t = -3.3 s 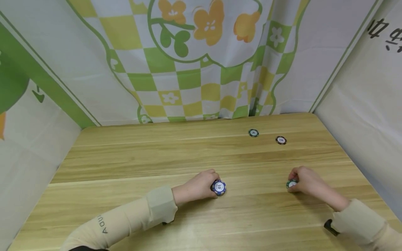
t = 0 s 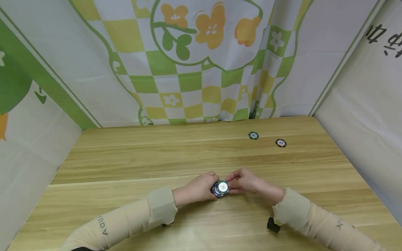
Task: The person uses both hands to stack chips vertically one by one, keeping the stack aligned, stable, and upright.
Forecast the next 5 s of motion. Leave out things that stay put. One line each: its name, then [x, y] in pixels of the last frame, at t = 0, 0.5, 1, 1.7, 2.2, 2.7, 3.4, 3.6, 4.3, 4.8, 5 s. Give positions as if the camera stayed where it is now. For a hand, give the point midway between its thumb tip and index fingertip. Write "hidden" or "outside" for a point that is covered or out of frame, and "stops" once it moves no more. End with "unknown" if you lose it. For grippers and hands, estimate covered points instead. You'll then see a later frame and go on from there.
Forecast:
green poker chip: [253, 135] [253, 135] [253, 135] [253, 135] [253, 135] [252, 135] [253, 140] [254, 142] [255, 150] [251, 159] [248, 163]
right hand: [221, 182] [218, 184] [219, 182] [231, 155] [238, 140] [243, 135] [244, 139] [245, 141] [246, 147] [243, 154] [241, 157]

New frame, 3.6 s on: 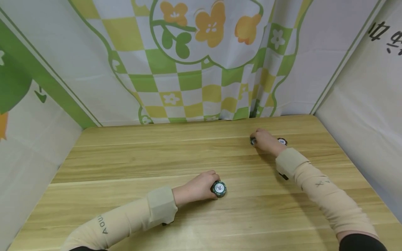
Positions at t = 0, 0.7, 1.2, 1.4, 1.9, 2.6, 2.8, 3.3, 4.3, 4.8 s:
green poker chip: [254, 142] [255, 150] [252, 158] [249, 162] [241, 168] [229, 179] [227, 182] [225, 184] [220, 188] [219, 188]
right hand: [245, 141] [246, 146] [244, 153] [241, 156] [235, 163] [226, 174] [223, 177] [221, 179] [217, 182] [221, 175]

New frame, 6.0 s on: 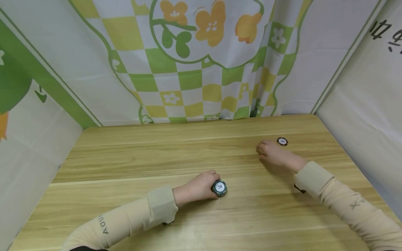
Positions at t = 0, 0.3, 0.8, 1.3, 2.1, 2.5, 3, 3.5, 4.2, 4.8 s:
black poker chip: [282, 141] [281, 141] [280, 141] [281, 141] [279, 150] [275, 154] [264, 159] [253, 164] [239, 170] [229, 178]
right hand: [251, 152] [259, 145] [269, 141] [271, 140] [268, 147] [265, 149] [256, 153] [246, 159] [233, 165] [224, 172]

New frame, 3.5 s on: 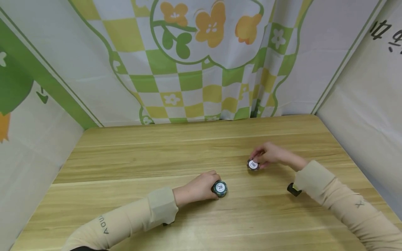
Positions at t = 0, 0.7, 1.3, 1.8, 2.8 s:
black poker chip: [253, 165] [239, 170] [229, 179] [226, 182] [221, 187]
right hand: [246, 159] [233, 165] [224, 173] [222, 176] [217, 180]

